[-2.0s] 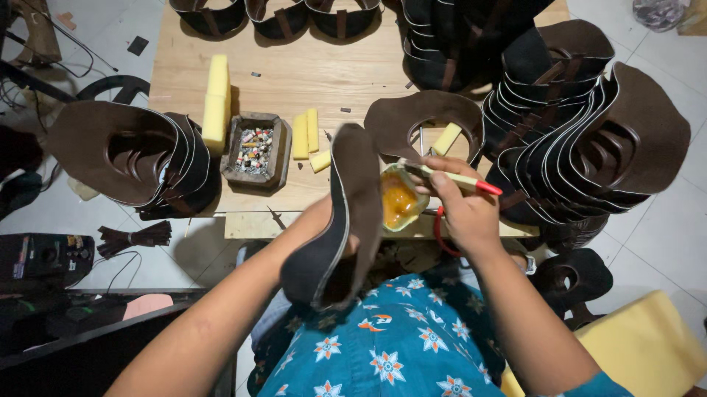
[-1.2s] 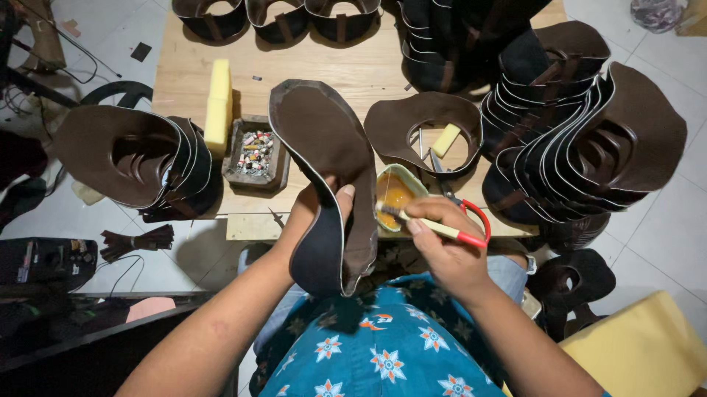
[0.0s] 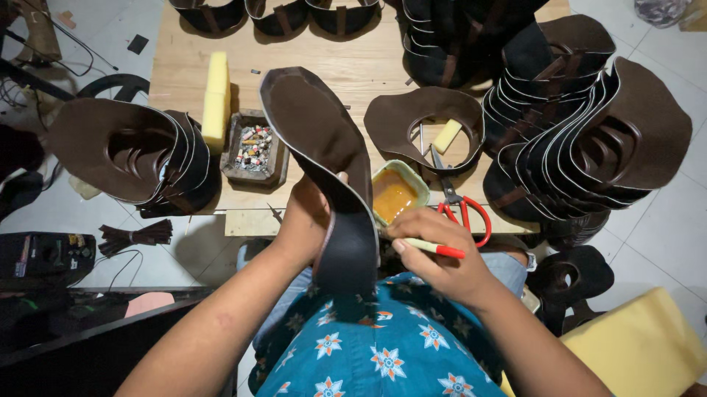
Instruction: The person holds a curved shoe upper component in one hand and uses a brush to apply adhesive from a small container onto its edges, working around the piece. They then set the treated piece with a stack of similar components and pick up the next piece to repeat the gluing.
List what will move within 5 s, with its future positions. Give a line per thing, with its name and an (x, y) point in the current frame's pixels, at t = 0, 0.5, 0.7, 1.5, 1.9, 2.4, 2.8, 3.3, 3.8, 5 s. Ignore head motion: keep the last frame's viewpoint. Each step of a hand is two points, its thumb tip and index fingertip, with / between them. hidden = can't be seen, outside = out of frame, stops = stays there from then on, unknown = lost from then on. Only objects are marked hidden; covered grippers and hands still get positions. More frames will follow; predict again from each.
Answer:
black and brown shoe upper: (331, 182) (288, 167) (279, 180) (322, 163) (325, 168) (393, 125) (431, 54) (387, 75) (348, 33) (340, 83)
glue brush with red-tipped handle: (422, 244) (435, 195) (423, 191) hidden hidden (393, 222) stops
left hand: (348, 178)/(346, 173) (335, 172)/(341, 154) (341, 168)/(358, 151) (322, 150)/(339, 147) (346, 166)/(347, 164) (324, 194)/(309, 160) (316, 207)/(309, 190) (331, 209)/(322, 199) (328, 208)/(328, 198) (340, 208)/(331, 199)
right hand: (401, 248)/(397, 237) (420, 197)/(423, 192) (412, 194)/(420, 187) (389, 240)/(417, 175) (393, 248)/(417, 165) (444, 189)/(426, 155) (462, 113)/(438, 105) (415, 110)/(408, 105) (377, 60)/(384, 72) (394, 109)/(385, 75)

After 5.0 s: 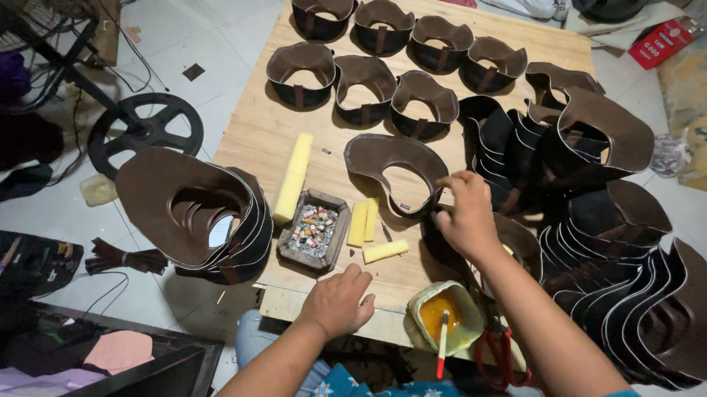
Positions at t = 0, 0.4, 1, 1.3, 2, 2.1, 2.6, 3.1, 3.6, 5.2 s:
black and brown shoe upper: (395, 174) (389, 172) (332, 63) (297, 64) (270, 102) (278, 96) (269, 98) (274, 105) (274, 105) (270, 100)
yellow foam block: (293, 178) (293, 178) (293, 178) (293, 178) (293, 178) (293, 178) (293, 178) (305, 184) (601, 299) hidden
left hand: (372, 298)/(364, 286) (371, 297)/(365, 284) (373, 304)/(363, 290) (359, 318)/(348, 312) (380, 310)/(370, 300) (378, 309)/(368, 300) (381, 308)/(374, 289) (373, 307)/(362, 294) (371, 289)/(365, 276) (296, 143)/(290, 124)
right hand: (445, 215)/(445, 184) (434, 209)/(421, 198) (322, 154)/(324, 130) (283, 128)/(280, 122) (271, 146)/(269, 138) (273, 154)/(273, 138) (251, 145)/(263, 111) (317, 135)/(341, 113) (635, 228)/(611, 206) unknown

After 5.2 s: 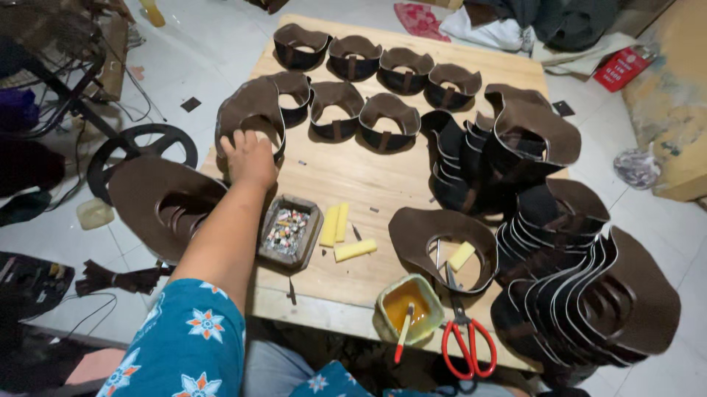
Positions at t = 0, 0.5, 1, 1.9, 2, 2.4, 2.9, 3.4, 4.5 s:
black and brown shoe upper: (250, 119) (228, 116) (256, 134) (258, 149) stops
left hand: (273, 156)/(268, 139) (274, 154)/(274, 154) (274, 169)/(271, 152) (378, 350)/(402, 324) (378, 364)/(400, 332) (378, 369)/(383, 328) (394, 395)/(404, 374) outside/(364, 386) (394, 359)/(389, 345)

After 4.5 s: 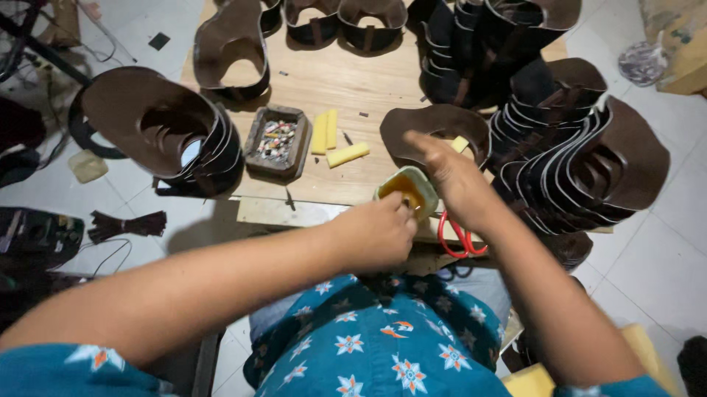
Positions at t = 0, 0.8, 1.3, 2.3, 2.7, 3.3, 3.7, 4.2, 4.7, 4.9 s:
black and brown shoe upper: (433, 132) (428, 111) (361, 180) (309, 183) (350, 185) (354, 191) (361, 194) (348, 195) (347, 204) (336, 205)
glue brush with red-tipped handle: (403, 210) (403, 210) (403, 210) (470, 214) (444, 201) (439, 210) (424, 208) (427, 220) (416, 225) (431, 217)
left hand: (393, 246)/(389, 235) (335, 206)/(334, 185) (329, 208)/(325, 173) (329, 212)/(325, 213) (359, 223)/(358, 227) (358, 212)/(359, 224) (362, 212)/(368, 216) (359, 204)/(364, 201) (357, 203)/(354, 214) (357, 202)/(360, 195)
right hand: (429, 155)/(415, 142) (446, 173)/(466, 138) (407, 240)/(406, 206) (471, 215)/(468, 204) (438, 208)/(444, 191) (424, 217)/(428, 202) (411, 217)/(418, 204) (417, 225)/(424, 210) (408, 232)/(411, 221) (419, 226)/(427, 211)

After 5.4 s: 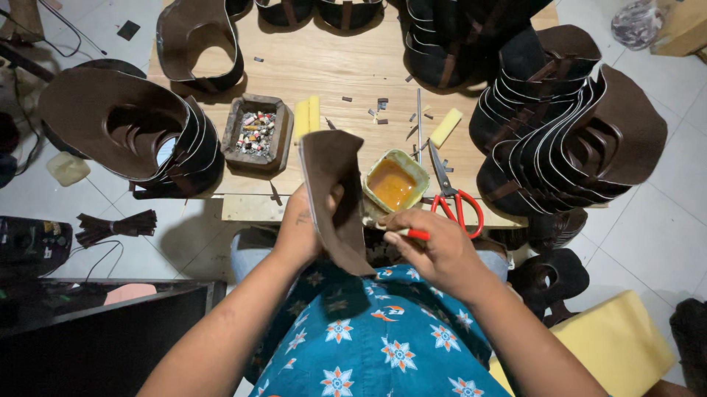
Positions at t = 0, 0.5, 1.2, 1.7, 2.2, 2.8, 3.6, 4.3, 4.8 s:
black and brown shoe upper: (335, 201) (321, 192) (334, 201) (364, 210) (303, 193) (313, 218) (361, 206) (333, 255) (338, 221)
glue brush with red-tipped handle: (398, 229) (403, 185) (414, 199) (407, 198) (405, 217) (417, 203) (417, 220) (428, 214) (432, 186)
left hand: (339, 191)/(344, 182) (327, 194)/(330, 183) (354, 202)/(345, 170) (353, 200)/(354, 195) (353, 193)/(345, 176) (353, 218)/(353, 192) (350, 188)/(353, 183) (321, 190)/(331, 172) (328, 178)/(312, 158)
right hand: (391, 234)/(395, 221) (398, 187)/(401, 175) (399, 209)/(406, 192) (392, 206)/(398, 193) (394, 225)/(397, 214) (405, 213)/(406, 199) (400, 231)/(397, 220) (409, 223)/(407, 213) (422, 195)/(419, 183)

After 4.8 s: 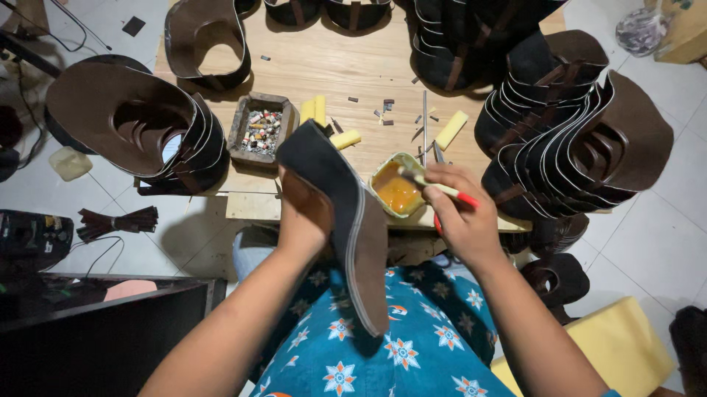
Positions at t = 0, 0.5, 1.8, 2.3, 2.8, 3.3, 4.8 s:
black and brown shoe upper: (342, 221) (314, 274) (340, 248) (335, 237) (347, 212) (306, 208) (325, 232)
glue brush with red-tipped handle: (437, 187) (424, 186) (437, 220) (432, 219) (415, 188) (449, 203) (450, 213)
left hand: (333, 177)/(317, 157) (354, 249)/(344, 210) (369, 222)/(367, 197) (366, 231)/(370, 212) (320, 207)/(327, 190) (329, 191)/(326, 182) (364, 219)/(377, 222)
right hand: (427, 197)/(425, 184) (413, 193)/(415, 183) (421, 225)/(419, 222) (421, 228)/(418, 219) (403, 194)/(409, 186) (435, 204)/(436, 200) (431, 218)/(435, 209)

